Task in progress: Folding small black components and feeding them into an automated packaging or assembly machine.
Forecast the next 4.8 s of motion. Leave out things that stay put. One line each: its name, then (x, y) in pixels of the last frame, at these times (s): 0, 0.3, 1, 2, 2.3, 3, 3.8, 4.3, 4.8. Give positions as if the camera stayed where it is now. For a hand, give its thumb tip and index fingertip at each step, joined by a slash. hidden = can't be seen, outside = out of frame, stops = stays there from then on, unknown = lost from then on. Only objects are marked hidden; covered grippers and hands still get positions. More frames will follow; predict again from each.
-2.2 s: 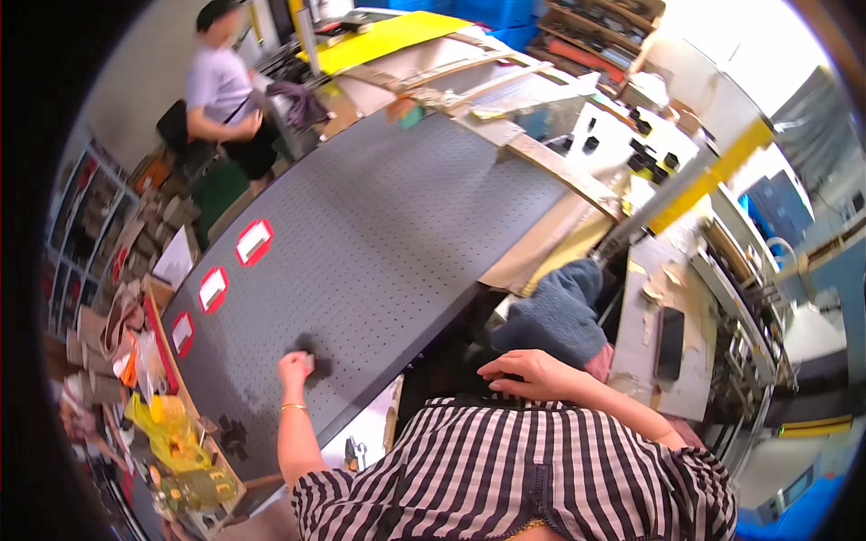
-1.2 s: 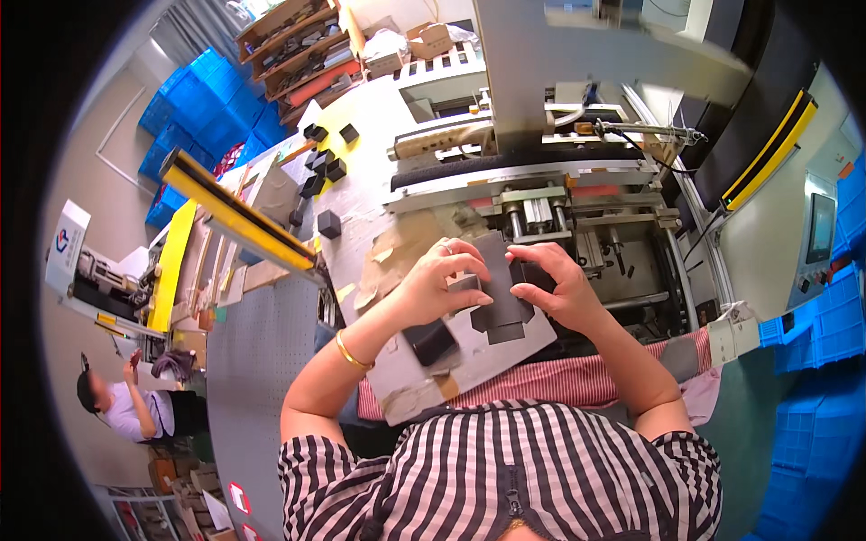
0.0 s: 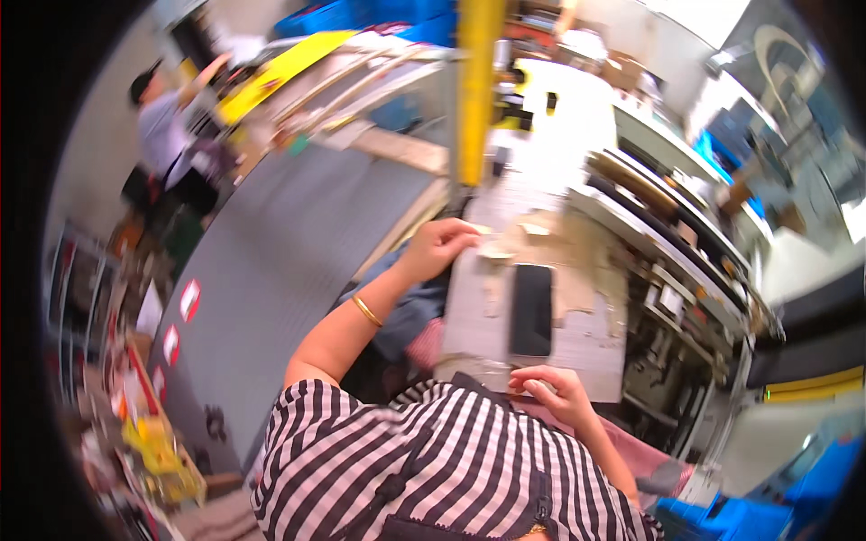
black cardboard box blank: (216, 423) (216, 423) (228, 375) (672, 357) (708, 262) hidden hidden hidden hidden
black cardboard box blank: hidden (195, 460) (195, 460) hidden hidden hidden (215, 411) (216, 409) (249, 327)
left hand: (474, 240)/(477, 237) (250, 358)/(249, 362) (239, 383)/(239, 381) (618, 348)/(637, 328) (679, 253)/(700, 228) (623, 263)/(631, 248) (234, 425)/(223, 419) (238, 406)/(233, 401) (269, 329)/(272, 328)
right hand: (526, 383)/(516, 375) (393, 365)/(386, 357) (317, 382)/(311, 369) (641, 353)/(664, 319) (700, 268)/(717, 239) (604, 329)/(598, 324) (307, 376)/(305, 367) (338, 391)/(331, 376) (351, 368)/(344, 352)

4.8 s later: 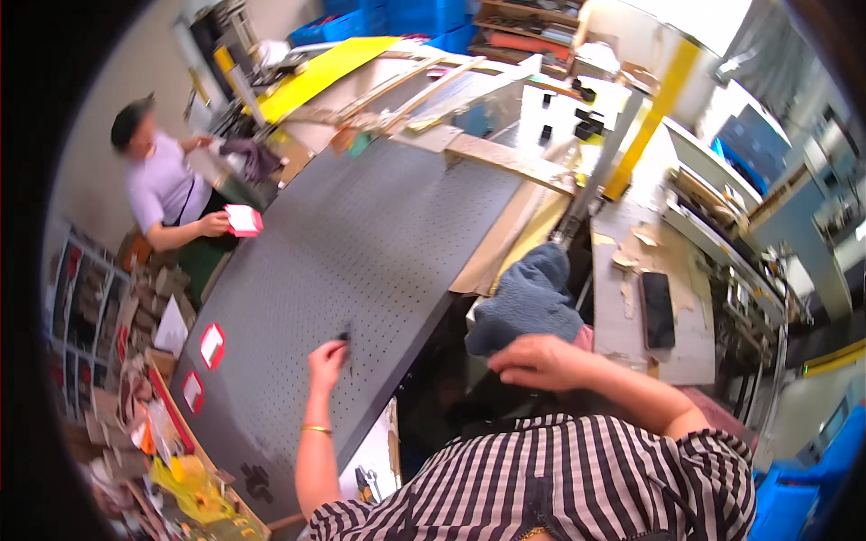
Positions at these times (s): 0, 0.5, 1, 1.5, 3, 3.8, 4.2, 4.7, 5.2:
black cardboard box blank: (345, 346) (786, 328) (790, 233) hidden hidden hidden hidden hidden hidden
black cardboard box blank: (256, 481) hidden hidden hidden (527, 308) (789, 316) (774, 231) hidden hidden
left hand: (342, 349)/(344, 346) (716, 318)/(718, 311) (757, 221)/(758, 204) (724, 243)/(730, 222) (483, 307)/(480, 295) (729, 320)/(742, 305) (756, 219)/(757, 196) (737, 256)/(742, 237) (328, 353)/(331, 354)
right hand: (507, 379)/(493, 363) (711, 330)/(713, 297) (767, 233)/(765, 220) (743, 272)/(735, 271) (575, 332)/(567, 308) (747, 324)/(759, 299) (768, 230)/(766, 216) (751, 281)/(745, 274) (573, 376)/(558, 372)

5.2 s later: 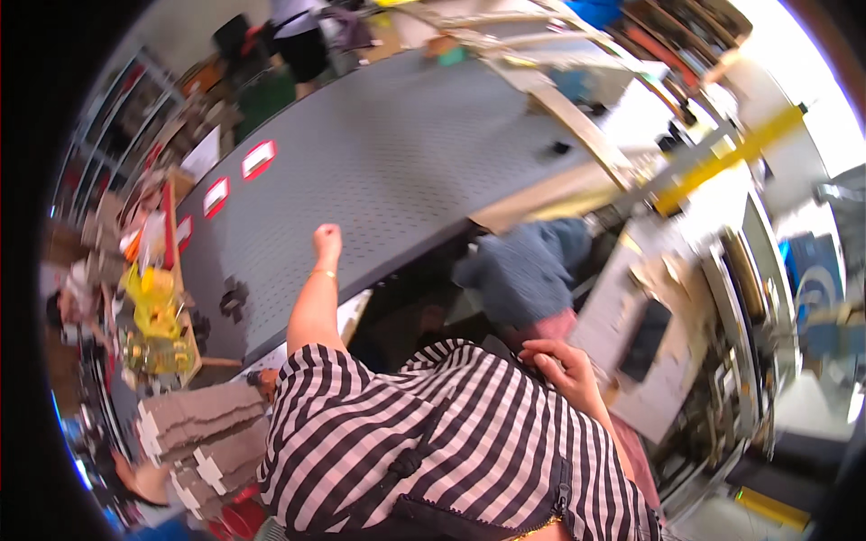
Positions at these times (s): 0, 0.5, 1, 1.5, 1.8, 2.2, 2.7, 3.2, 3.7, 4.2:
black cardboard box blank: (234, 298) (237, 289) (424, 228) (693, 453) (737, 427) (782, 338) hidden hidden hidden hidden
black cardboard box blank: hidden (205, 310) (205, 310) (205, 310) (205, 310) (205, 310) (205, 310) (205, 310) (228, 280) (530, 284)
left hand: (338, 227)/(341, 229) (246, 312)/(238, 302) (420, 227)/(421, 222) (670, 423)/(680, 418) (695, 403)/(714, 395) (786, 326)/(800, 305) (731, 334)/(744, 321) (288, 264)/(287, 262) (245, 311)/(242, 302) (502, 261)/(504, 256)
right hand: (539, 356)/(528, 345) (409, 305)/(404, 291) (500, 296)/(501, 269) (668, 431)/(684, 408) (709, 417)/(732, 401) (790, 342)/(798, 330) (708, 380)/(705, 371) (499, 340)/(489, 323) (411, 305)/(404, 287) (572, 322)/(579, 296)

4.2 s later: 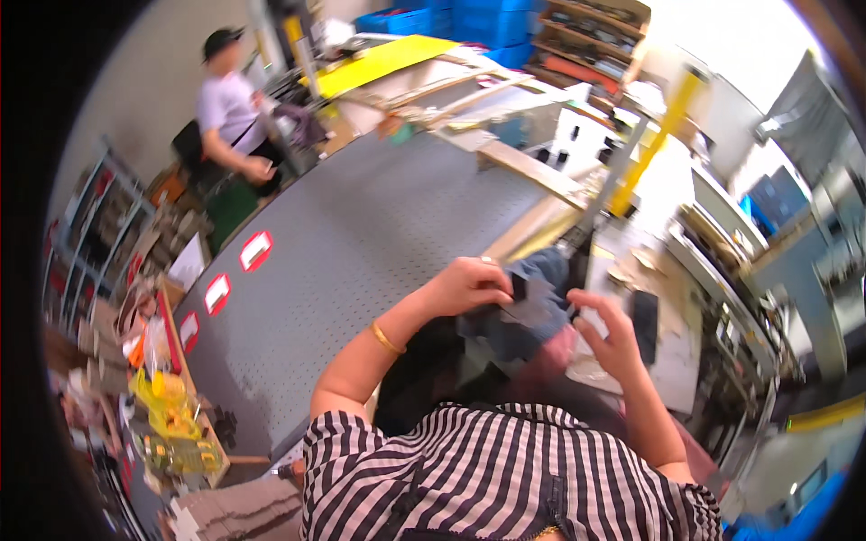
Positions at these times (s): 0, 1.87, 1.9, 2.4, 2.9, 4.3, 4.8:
black cardboard box blank: (225, 427) (225, 427) (225, 427) (243, 393) (253, 390) (755, 323) (773, 274)
left hand: (500, 299)/(500, 294) (544, 247)/(543, 250) (498, 246)/(498, 249) (262, 405)/(250, 397) (262, 395)/(263, 397) (741, 313)/(752, 300) (774, 262)/(785, 230)
right hand: (575, 328)/(573, 304) (616, 394)/(607, 385) (605, 392)/(595, 384) (436, 358)/(425, 349) (448, 367)/(441, 355) (755, 324)/(762, 305) (796, 267)/(802, 255)

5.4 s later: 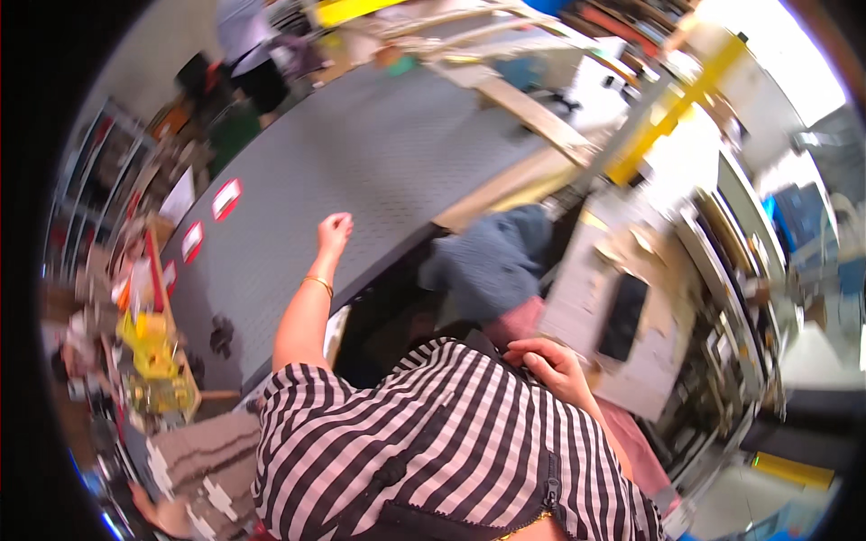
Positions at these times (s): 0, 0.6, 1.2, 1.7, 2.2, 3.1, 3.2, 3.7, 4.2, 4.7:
black cardboard box blank: (222, 335) (231, 332) (364, 230) (769, 423) (790, 327) hidden hidden hidden hidden hidden
black cardboard box blank: hidden hidden (203, 372) (203, 372) (203, 372) (203, 372) (203, 372) (204, 327) (210, 241) (651, 361)
left hand: (337, 226)/(336, 225) (228, 351)/(228, 347) (335, 229)/(337, 232) (684, 351)/(693, 342) (757, 289)/(767, 273) (404, 208)/(407, 209) (318, 245)/(319, 246) (234, 356)/(223, 346) (270, 249)/(273, 247) (653, 356)/(663, 349)
right hand: (523, 359)/(508, 348) (399, 306)/(395, 302) (663, 163)/(644, 157) (681, 367)/(685, 341) (765, 308)/(769, 292) outside/(472, 516) outside (173, 467)/(178, 457) (257, 500)/(252, 491) (671, 376)/(688, 350)

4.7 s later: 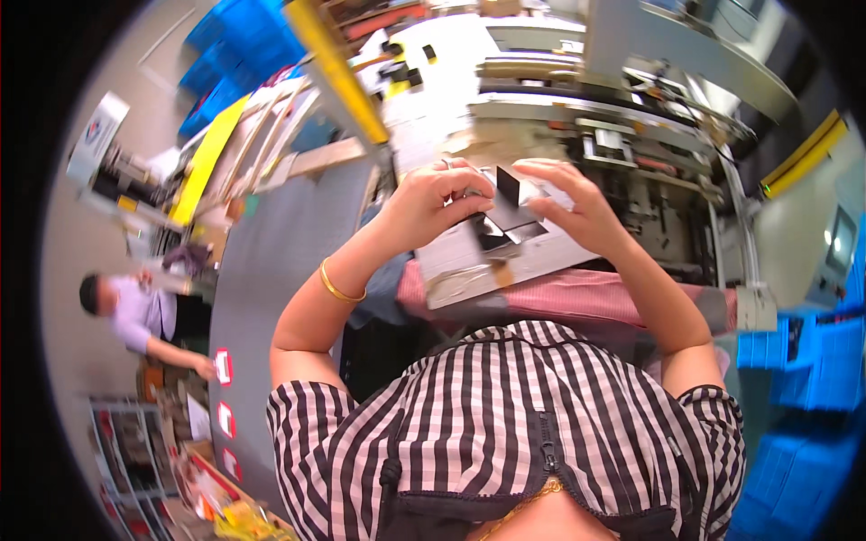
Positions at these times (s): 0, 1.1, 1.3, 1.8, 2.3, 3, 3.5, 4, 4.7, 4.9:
black cardboard box blank: (252, 491) (252, 491) (252, 491) (252, 491) (268, 469) (217, 294) (652, 114) (609, 50) hidden hidden
left hand: (481, 208)/(483, 195) (603, 55)/(588, 18) (540, 130)/(541, 117) (296, 399)/(297, 403) (308, 485)/(302, 483) (352, 264)/(348, 258) (565, 179)/(568, 161) (598, 39)/(590, 10) (323, 246)/(319, 267) (287, 384)/(294, 395)
right hand: (528, 205)/(517, 172) (644, 30)/(639, 24) (584, 140)/(573, 142) (389, 254)/(398, 254) (380, 239)/(387, 234) (428, 245)/(415, 219) (598, 187)/(595, 151) (619, 43)/(621, 26) (474, 243)/(475, 252) (396, 250)/(410, 249)

